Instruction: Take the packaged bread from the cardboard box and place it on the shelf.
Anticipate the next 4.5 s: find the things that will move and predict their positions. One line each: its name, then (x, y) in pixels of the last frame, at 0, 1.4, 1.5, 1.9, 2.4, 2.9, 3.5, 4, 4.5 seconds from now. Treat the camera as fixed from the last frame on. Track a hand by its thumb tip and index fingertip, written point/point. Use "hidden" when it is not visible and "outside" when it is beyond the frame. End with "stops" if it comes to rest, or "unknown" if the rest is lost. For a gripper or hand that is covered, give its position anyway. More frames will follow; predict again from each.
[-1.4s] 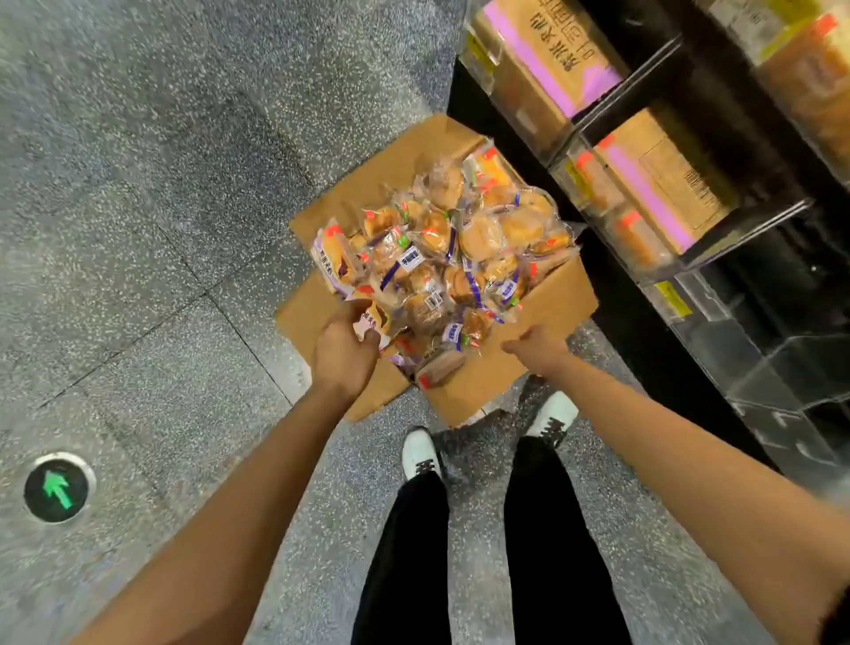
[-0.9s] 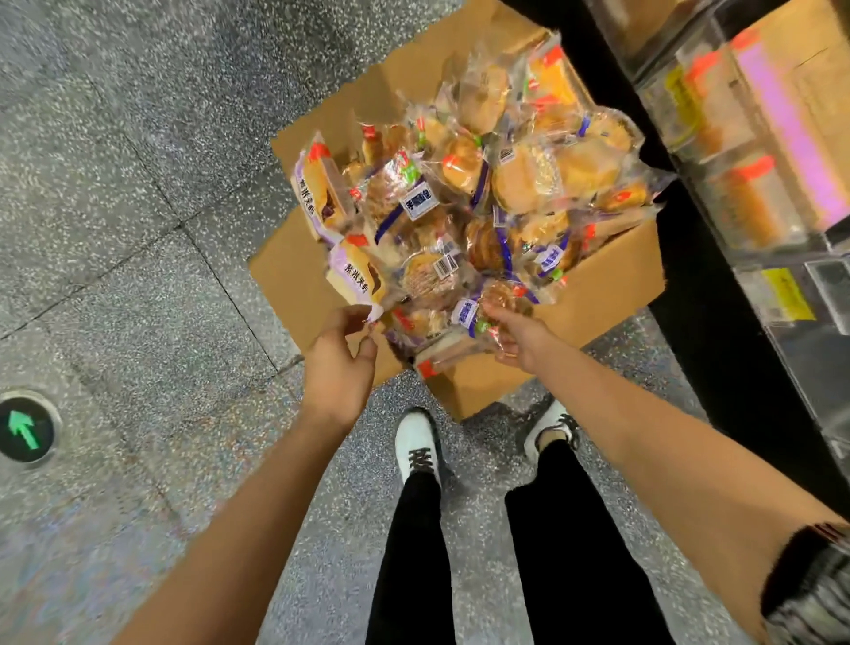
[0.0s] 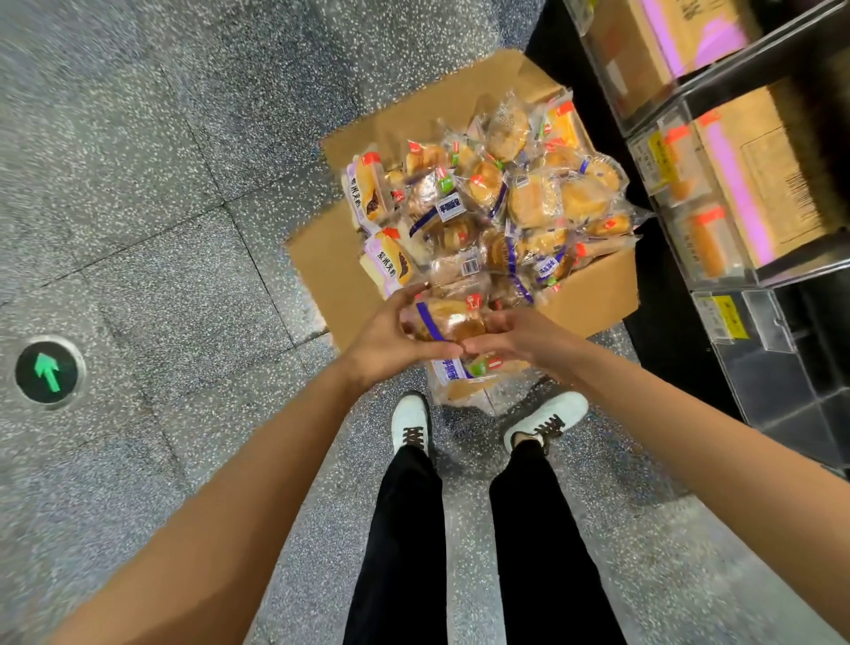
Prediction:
packaged round bread with blue stripe: (456, 335) outside outside hidden hidden hidden hidden hidden hidden
left hand: (458, 353)/(429, 288) outside/(648, 16) outside unknown
right hand: (460, 345)/(461, 342) outside unknown

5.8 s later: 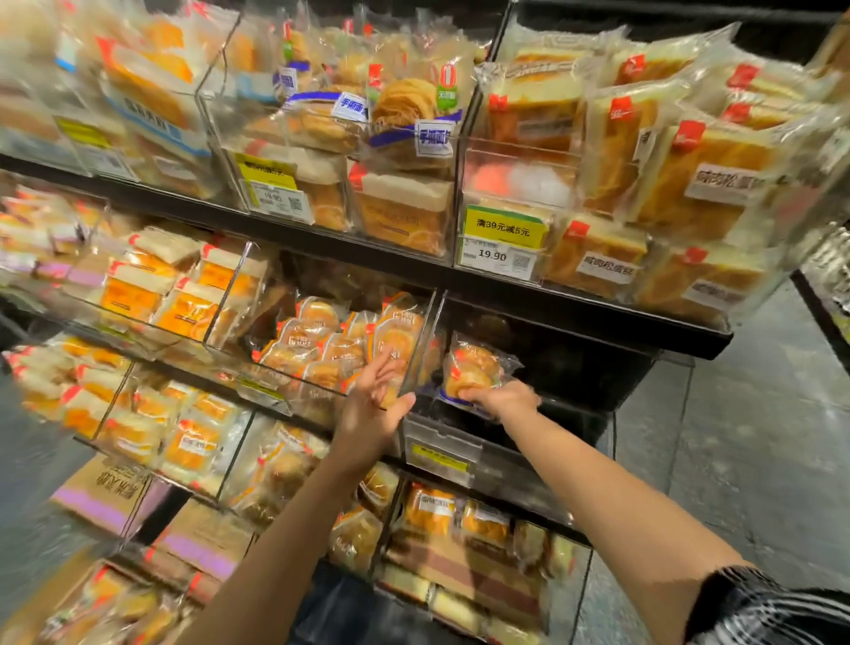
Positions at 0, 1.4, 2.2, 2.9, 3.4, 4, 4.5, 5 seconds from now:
left hand: (414, 398)/(394, 348) outside outside outside outside outside outside outside
right hand: (459, 381)/(507, 393) outside outside/(94, 644) outside outside outside outside outside

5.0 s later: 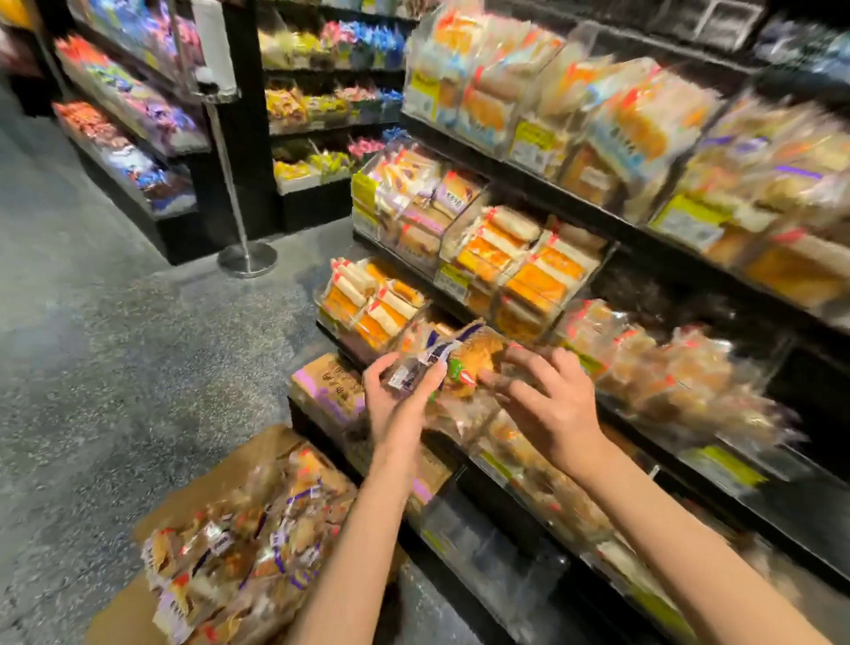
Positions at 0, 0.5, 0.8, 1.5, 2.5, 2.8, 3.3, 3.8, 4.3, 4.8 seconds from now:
packaged round bread with blue stripe: (414, 372) (654, 381) (765, 402) (732, 390) (836, 394) (748, 440) (712, 445) (717, 440) (739, 454) (739, 454)
packaged round bread with blue stripe: (467, 359) (777, 385) outside (771, 434) (782, 430) (782, 430) (782, 430) (782, 430) hidden hidden
left hand: (446, 368)/(404, 354) (715, 397)/(636, 373) (819, 428)/(748, 395) (757, 400)/(720, 387) (791, 403)/(784, 378) (747, 420)/(723, 400) (725, 428)/(720, 403) (731, 431)/(733, 402) (566, 442)/(568, 440) (290, 536)/(303, 524)
right hand: (488, 381)/(485, 367) (781, 418)/(774, 398) outside (790, 441)/(778, 409) outside (787, 457)/(784, 432) (755, 458)/(808, 430) (754, 451)/(781, 421) (652, 368)/(651, 372) (371, 477)/(363, 481)

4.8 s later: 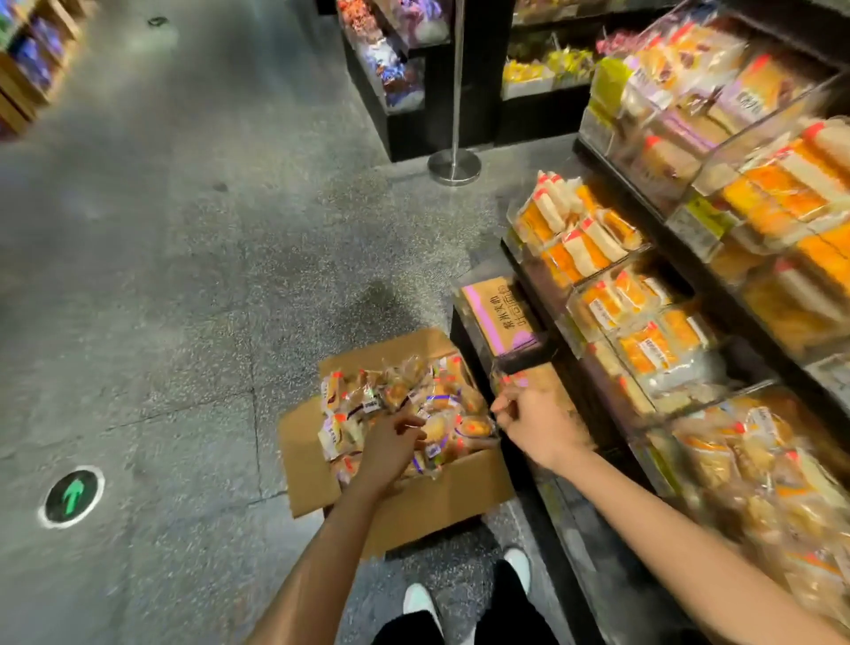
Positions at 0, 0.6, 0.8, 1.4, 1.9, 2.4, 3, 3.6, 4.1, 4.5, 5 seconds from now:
packaged round bread with blue stripe: hidden (424, 425) (424, 425) (431, 420) (426, 421) (422, 424) (411, 382) (814, 418) outside outside outside
packaged round bread with blue stripe: hidden (463, 396) (463, 396) (463, 393) (462, 391) (467, 392) (483, 364) outside outside outside outside
left hand: (414, 434)/(428, 429) (387, 440)/(392, 430) (388, 435)/(392, 427) (430, 418)/(403, 399) (433, 417)/(411, 417) (427, 419)/(407, 423) (426, 377)/(401, 388) (831, 455)/(762, 399) outside outside outside
right hand: (506, 417)/(496, 416) (449, 421)/(448, 416) (452, 431)/(442, 415) (431, 396)/(436, 400) (459, 401)/(467, 381) (467, 399)/(474, 388) (497, 369)/(512, 357) outside outside outside outside

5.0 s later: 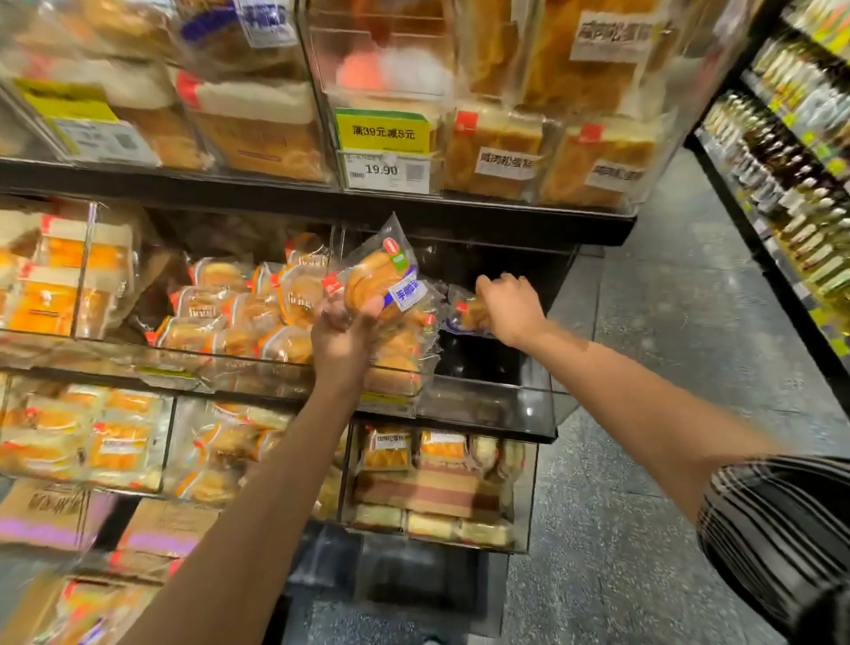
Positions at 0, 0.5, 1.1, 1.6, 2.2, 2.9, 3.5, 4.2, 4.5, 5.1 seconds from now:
packaged round bread with blue stripe: (377, 281) (377, 285) (429, 322) (465, 340) (428, 360) stops
packaged round bread with blue stripe: (121, 634) (121, 634) (121, 634) (121, 634) (121, 634) (121, 634) (121, 634) (113, 638) (118, 634) outside
left hand: (385, 298)/(359, 305) (398, 317)/(368, 310) (422, 329)/(411, 291) (423, 349)/(426, 332) (349, 348)/(359, 334) outside outside outside outside outside
right hand: (491, 320)/(485, 290) (477, 307)/(476, 273) (464, 340)/(477, 300) (469, 348)/(480, 318) (427, 290)/(426, 289) (45, 520)/(27, 532) outside (130, 637)/(123, 610) (128, 628)/(127, 615) outside

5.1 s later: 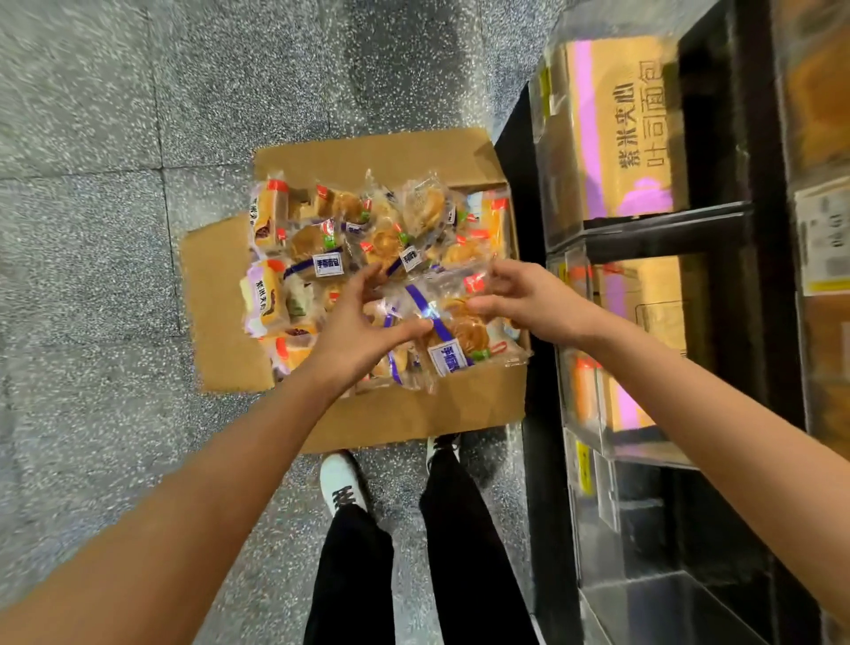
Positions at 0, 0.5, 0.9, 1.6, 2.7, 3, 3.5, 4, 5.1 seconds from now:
packaged round bread with blue stripe: (458, 326) (389, 322) (375, 269) (413, 217) hidden hidden hidden hidden hidden
packaged round bread with blue stripe: (464, 253) (460, 262) (459, 265) (498, 256) hidden hidden hidden hidden hidden
left hand: (433, 321)/(388, 264) (388, 331)/(362, 330) (393, 272)/(354, 287) (439, 214)/(372, 235) unknown
right hand: (465, 308)/(464, 290) (463, 281)/(475, 249) (468, 269)/(478, 233) (497, 275)/(531, 238) unknown

